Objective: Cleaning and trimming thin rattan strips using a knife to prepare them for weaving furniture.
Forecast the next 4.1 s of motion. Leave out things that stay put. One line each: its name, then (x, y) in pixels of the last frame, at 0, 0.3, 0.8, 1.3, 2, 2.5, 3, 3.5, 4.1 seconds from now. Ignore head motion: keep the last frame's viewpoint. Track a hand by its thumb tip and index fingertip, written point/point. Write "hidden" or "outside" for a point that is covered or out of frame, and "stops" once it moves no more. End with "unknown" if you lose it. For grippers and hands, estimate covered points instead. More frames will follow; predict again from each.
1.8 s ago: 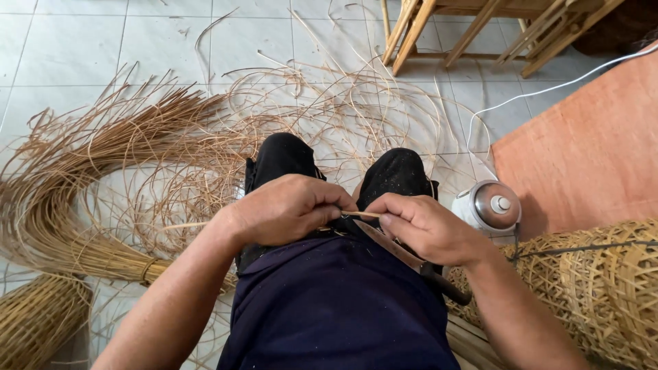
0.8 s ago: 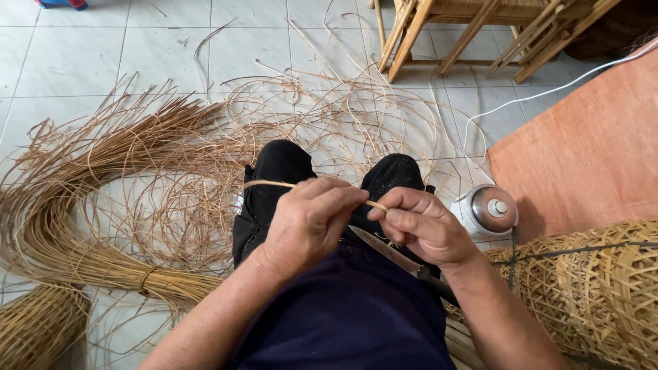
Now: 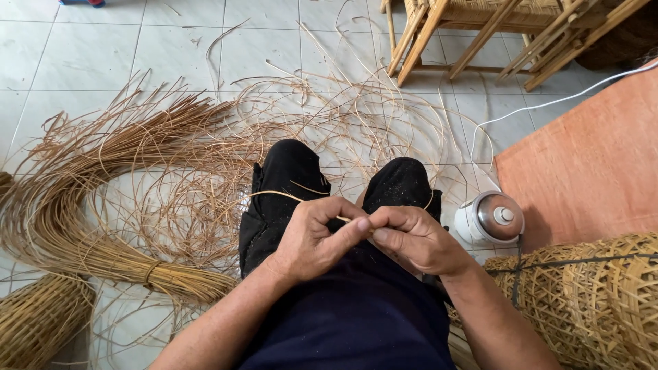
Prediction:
thin rattan strip: (347, 220) (345, 218) (345, 213) (346, 213) (361, 204) (352, 195) (380, 172) (388, 159) (367, 178)
left hand: (369, 221)/(367, 225) (363, 219)/(341, 217) (319, 203)/(319, 227) (327, 195)/(310, 211) (368, 199)/(348, 202) (342, 211)/(334, 186) (363, 174)/(362, 176) (373, 159)/(379, 151) (362, 164)/(362, 181)
right hand: (378, 233)/(363, 238) (373, 229)/(357, 241) (385, 212)/(369, 221) (370, 223)/(367, 233) (373, 209)/(355, 208) (386, 201)/(367, 203) (401, 177)/(381, 183) (402, 171)/(379, 164) (385, 190)/(363, 184)

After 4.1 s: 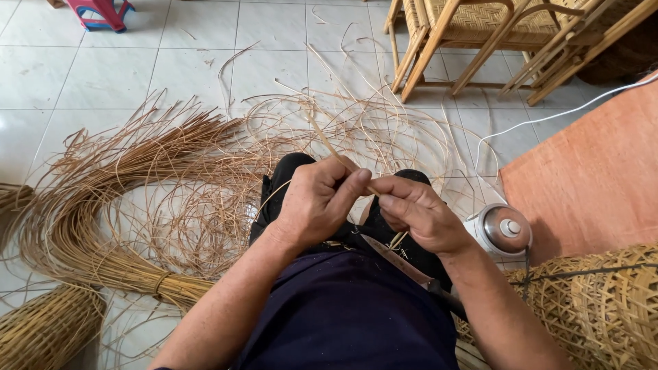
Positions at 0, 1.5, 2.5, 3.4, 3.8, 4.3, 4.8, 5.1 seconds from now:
thin rattan strip: (368, 188) (381, 169) (367, 169) (362, 180) (367, 179) (399, 153) (382, 164) (373, 167)
left hand: (363, 174)/(363, 190) (374, 157)/(384, 162) (358, 163)/(360, 167) (336, 164)/(335, 196) (341, 155)/(342, 189) (395, 128)/(385, 162) (374, 140)/(376, 178) (337, 136)/(349, 171)
right hand: (386, 199)/(364, 194) (390, 177)/(375, 178) (381, 168)/(371, 176) (392, 172)/(394, 180) (401, 168)/(399, 161) (400, 156)/(404, 158) (393, 167)/(392, 166) (405, 168)/(401, 171)

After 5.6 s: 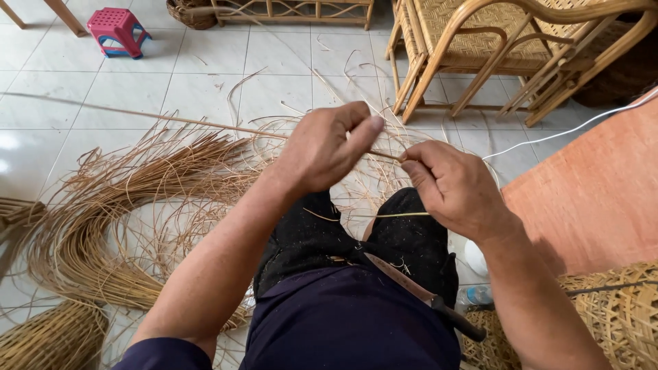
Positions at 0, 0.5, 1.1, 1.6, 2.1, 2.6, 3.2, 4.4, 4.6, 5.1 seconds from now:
thin rattan strip: (382, 155) (381, 173) (373, 182) (350, 188) (352, 186) (359, 176) (359, 176) (356, 234) (357, 231) (354, 220)
left hand: (381, 122)/(366, 145) (367, 133)/(370, 163) (371, 165)/(351, 175) (327, 151)/(330, 171) (338, 175)/(324, 176) (329, 176)/(329, 175) (309, 176)/(314, 182) (341, 239)/(350, 228) (344, 244)/(357, 231) (343, 230)/(342, 230)
right hand: (404, 161)/(400, 158) (392, 173)/(388, 185) (382, 183)/(381, 191) (377, 187)/(374, 198) (376, 188)/(373, 192) (398, 185)/(393, 186) (410, 178)/(402, 182) (376, 231)/(369, 229) (382, 223)/(376, 225) (403, 210)/(401, 192)

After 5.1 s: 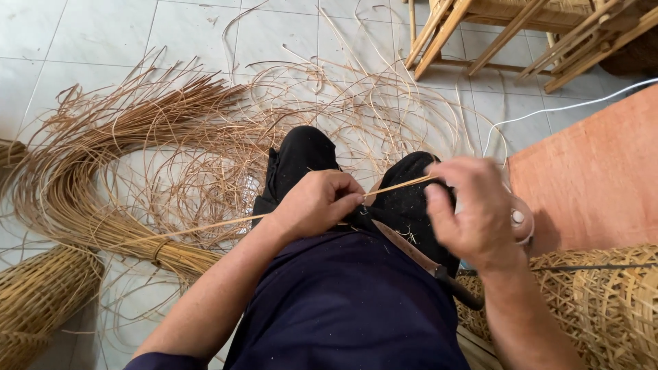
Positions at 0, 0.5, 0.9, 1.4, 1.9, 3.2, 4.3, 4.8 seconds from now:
knife with black handle: (429, 265) (425, 262) (450, 264) (398, 242) (387, 224) (419, 262) (423, 268) (423, 268)
thin rattan strip: (372, 193) (364, 167) (368, 171) (363, 166) (358, 169) (354, 176) (369, 206) (364, 204)
left hand: (359, 203)/(358, 203) (345, 180)/(351, 177) (358, 177)/(353, 181) (352, 176)/(355, 174) (351, 191)/(353, 191) (338, 188)/(343, 186) (360, 218)/(363, 217) (359, 213)/(363, 211)
right hand: (428, 185)/(429, 166) (432, 283)/(432, 259) (441, 278)/(433, 267) (408, 260)/(396, 233) (397, 233)/(391, 205) (425, 273)/(424, 258) (373, 201)/(376, 200) (372, 200)/(364, 198)

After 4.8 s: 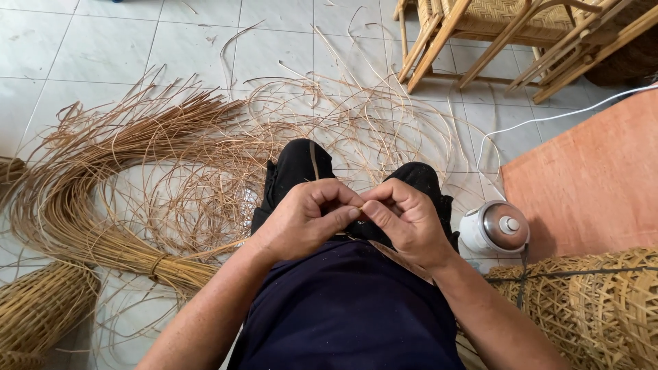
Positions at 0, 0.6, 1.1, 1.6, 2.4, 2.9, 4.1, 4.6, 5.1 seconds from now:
thin rattan strip: (360, 209) (339, 216) (316, 207) (282, 171) (346, 209) (347, 209) (351, 208) (361, 205) (346, 196)
left hand: (355, 217)/(359, 216) (342, 213)/(339, 212) (290, 211)/(288, 210) (248, 201)/(248, 198) (340, 212)/(338, 206) (338, 213)/(344, 207) (323, 179)/(344, 192) (360, 201)/(353, 190) (311, 161)/(318, 169)
right hand: (367, 204)/(360, 203) (352, 197)/(351, 205) (363, 187)/(362, 197) (472, 115)/(475, 118) (357, 210)/(348, 222) (359, 212)/(354, 223) (378, 210)/(363, 216) (370, 197)/(359, 214) (379, 194)/(365, 207)

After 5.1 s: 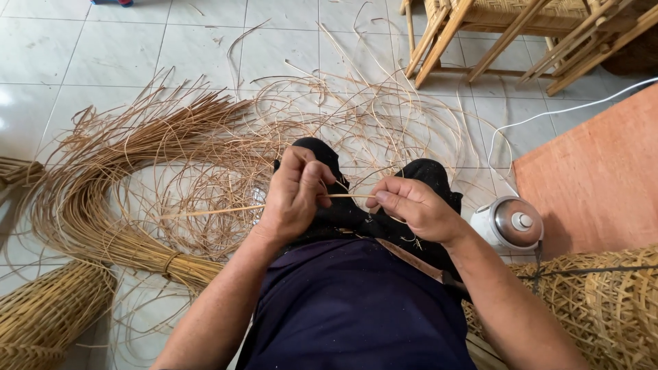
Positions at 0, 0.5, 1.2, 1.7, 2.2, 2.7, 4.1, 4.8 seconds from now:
thin rattan strip: (347, 195) (362, 190) (348, 191) (356, 201) (354, 214) (359, 228) (356, 226) (349, 227)
left hand: (311, 161)/(319, 168) (353, 195)/(350, 195) (310, 163)/(322, 171) (350, 196)/(338, 200) (338, 198)/(339, 206) (329, 214)/(336, 219) (337, 201)/(345, 226) (333, 200)/(341, 218)
right hand: (380, 193)/(367, 206) (373, 194)/(370, 202) (374, 196)/(376, 207) (363, 198)/(360, 203) (379, 206)/(386, 218) (401, 213)/(414, 228) (380, 219)/(383, 226) (371, 218)/(378, 223)

